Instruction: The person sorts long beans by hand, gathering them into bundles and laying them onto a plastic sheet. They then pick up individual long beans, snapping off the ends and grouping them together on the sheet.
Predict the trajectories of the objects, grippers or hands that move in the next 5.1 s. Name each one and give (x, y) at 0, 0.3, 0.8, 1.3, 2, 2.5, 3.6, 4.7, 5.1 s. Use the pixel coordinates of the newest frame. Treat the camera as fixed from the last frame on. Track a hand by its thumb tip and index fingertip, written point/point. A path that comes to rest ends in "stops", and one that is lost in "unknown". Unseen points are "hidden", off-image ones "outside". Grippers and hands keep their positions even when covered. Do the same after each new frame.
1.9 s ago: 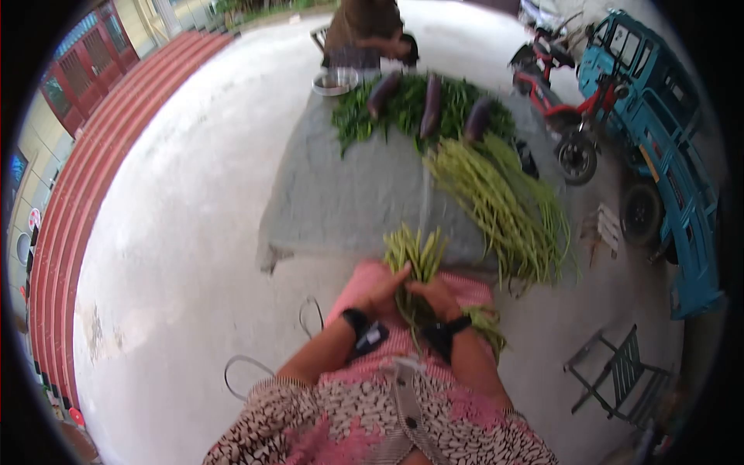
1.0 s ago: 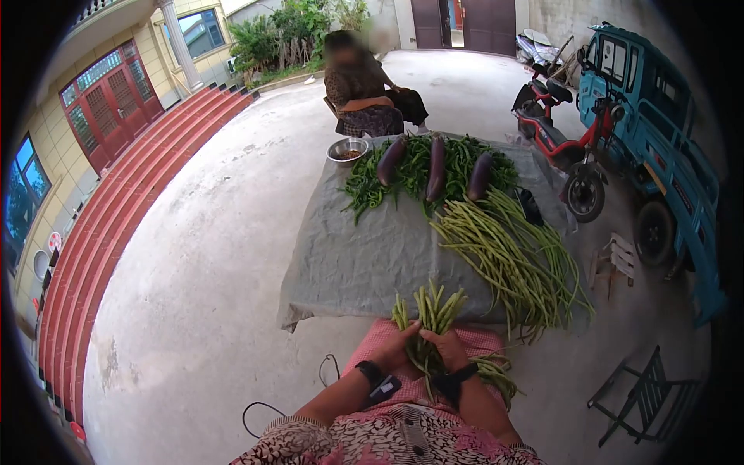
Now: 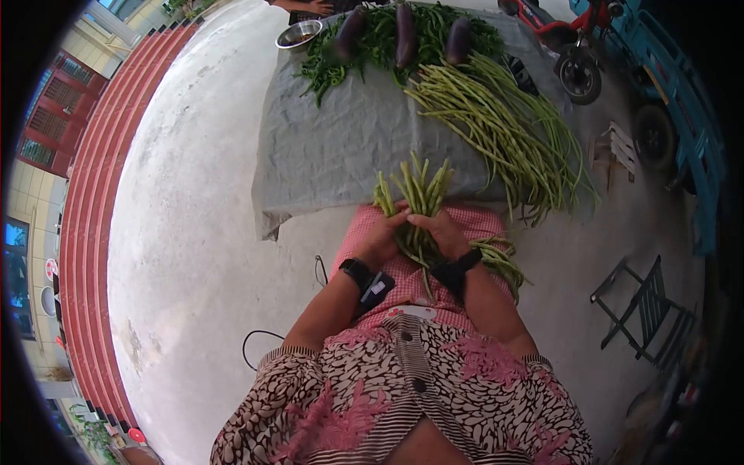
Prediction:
bundle of long green beans: (421, 238) (425, 235) (414, 240) (425, 236) (414, 246) (441, 234) (425, 247) (426, 253) (423, 259)
left hand: (407, 209)/(416, 200) (397, 204)/(416, 195) (402, 209)/(420, 208) (394, 202)/(416, 196) (394, 197)/(419, 199) (409, 208)/(411, 193) (418, 235)/(426, 214) (426, 228)/(431, 219) (422, 224)/(429, 218)
right hand: (412, 217)/(404, 205) (422, 218)/(412, 203) (407, 226)/(402, 205) (420, 215)/(415, 203) (404, 232)/(408, 214) (441, 205)/(436, 199) (414, 223)/(405, 215) (404, 243)/(398, 224) (401, 251)/(399, 223)

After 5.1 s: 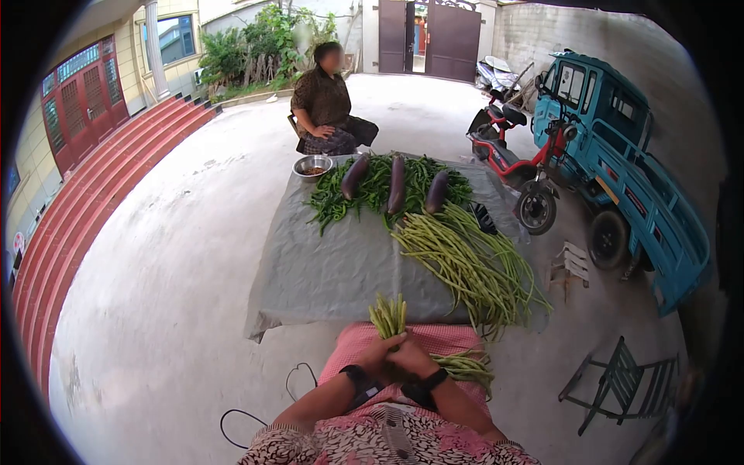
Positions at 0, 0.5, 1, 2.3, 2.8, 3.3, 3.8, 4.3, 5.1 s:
bundle of long green beans: (401, 363) (401, 339) (335, 276) (428, 327) (436, 320) (459, 325) (455, 331) (451, 337) (468, 337)
left hand: (402, 335)/(407, 333) (387, 309)/(396, 312) (256, 227)/(266, 234) (444, 346)/(450, 319) (440, 321)/(439, 297) (460, 333)/(472, 281) (459, 355)/(444, 289) (439, 370)/(445, 312) (390, 363)/(395, 342)
right hand: (385, 355)/(383, 334) (400, 369)/(410, 329) (449, 315)/(467, 293) (383, 380)/(380, 337) (426, 347)/(434, 286) (471, 309)/(461, 292) (473, 311)/(468, 304) (483, 308)/(475, 306) (567, 310)/(556, 306)

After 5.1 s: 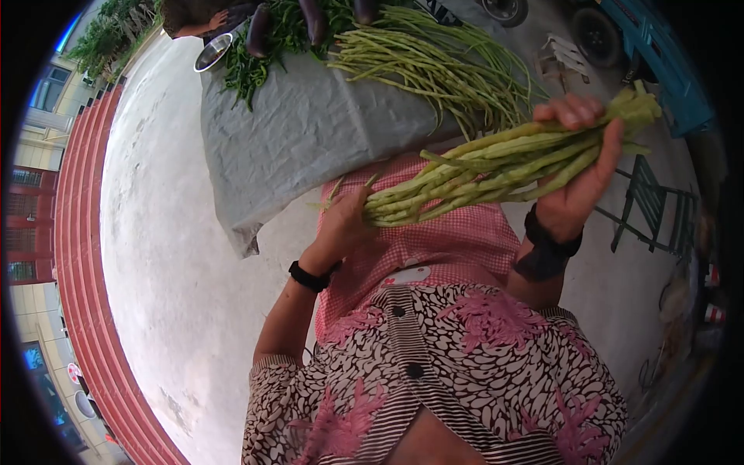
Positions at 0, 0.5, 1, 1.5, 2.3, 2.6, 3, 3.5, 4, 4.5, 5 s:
bundle of long green beans: (465, 172) (375, 183) (403, 193) (393, 190) (415, 194) (422, 189) (416, 187) (421, 193) (419, 195) (422, 193) (415, 199)
left hand: (379, 227)/(373, 198) (262, 266)/(250, 215) (355, 256)/(364, 211) (449, 164)/(437, 156) (435, 154)/(430, 148) (435, 146)/(425, 142) (424, 133)/(414, 134) (437, 151)/(430, 149) (437, 148)/(427, 142) (422, 136)/(418, 138) (449, 165)/(436, 153)
right hand: (619, 125)/(600, 117) (519, 102)/(496, 108) (464, 140)/(460, 142) (468, 143)/(456, 141) (463, 143)/(449, 136) (458, 147)/(444, 139) (457, 148)/(447, 141) (459, 147)/(453, 138) (460, 146)/(453, 139) (460, 142)/(453, 141) (466, 138)/(457, 136)

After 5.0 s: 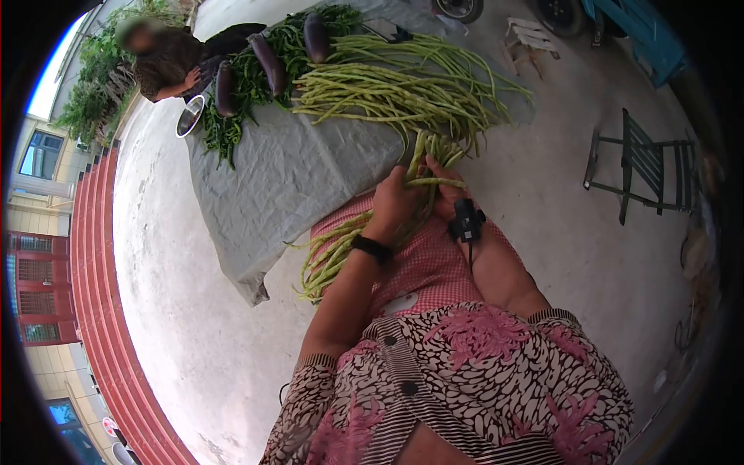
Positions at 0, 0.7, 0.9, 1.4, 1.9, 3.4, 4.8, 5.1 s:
bundle of long green beans: (395, 227) (399, 224) (402, 225) (397, 219) (388, 223) (371, 219) (386, 222) (387, 221)
left hand: (421, 186)/(407, 177) (416, 182)/(402, 169) (414, 185)/(408, 169) (388, 164)/(374, 155) (421, 189)/(410, 177) (412, 179)/(406, 170) (418, 189)/(407, 176) (431, 194)/(411, 182)
right hand: (433, 155)/(425, 155) (437, 155)/(427, 159) (435, 156)/(425, 157) (425, 169)/(415, 163) (430, 164)/(420, 156) (434, 160)/(422, 157) stops

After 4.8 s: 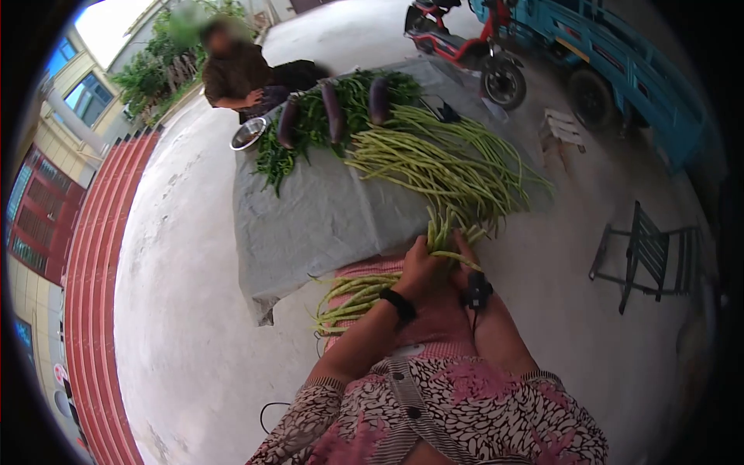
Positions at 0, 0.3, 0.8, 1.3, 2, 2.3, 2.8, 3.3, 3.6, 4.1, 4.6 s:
right hand: (457, 232)/(443, 233) (459, 233)/(442, 234) (467, 230)/(450, 223) (465, 228)/(447, 219) (470, 229)/(454, 222) (467, 227)/(450, 220) (471, 228)/(451, 223) (468, 226)/(445, 225) (468, 227)/(443, 225) (437, 249)/(425, 244) (464, 236)/(440, 231)

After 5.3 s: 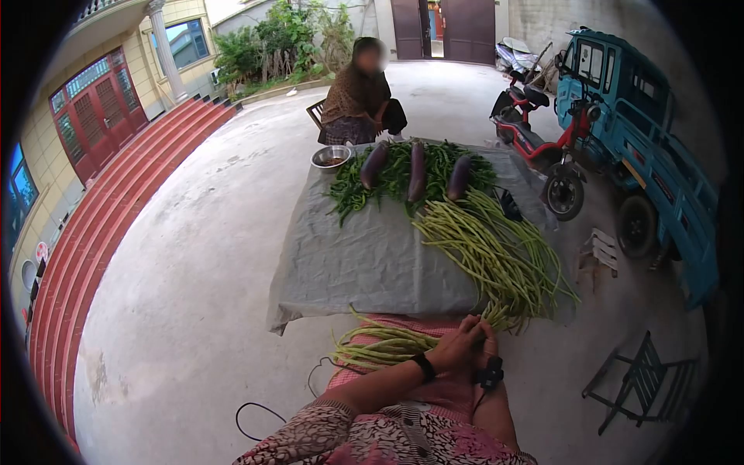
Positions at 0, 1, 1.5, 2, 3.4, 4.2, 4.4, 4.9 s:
bundle of long green beans: (418, 343) (439, 352) (454, 362) (396, 314) (354, 242) (355, 237) (349, 238) (342, 243)
left hand: (473, 346)/(484, 321) (413, 371)/(420, 327) (376, 369)/(379, 353) (313, 352)/(312, 335) (382, 238)/(385, 217) (384, 242)/(380, 218) stops
right hand: (483, 322)/(480, 317) (493, 352)/(503, 331) (560, 348)/(565, 325) (480, 252)/(478, 251) (406, 250)/(405, 244) (484, 413)/(482, 416) (473, 402)/(471, 406) (463, 389)/(462, 394)

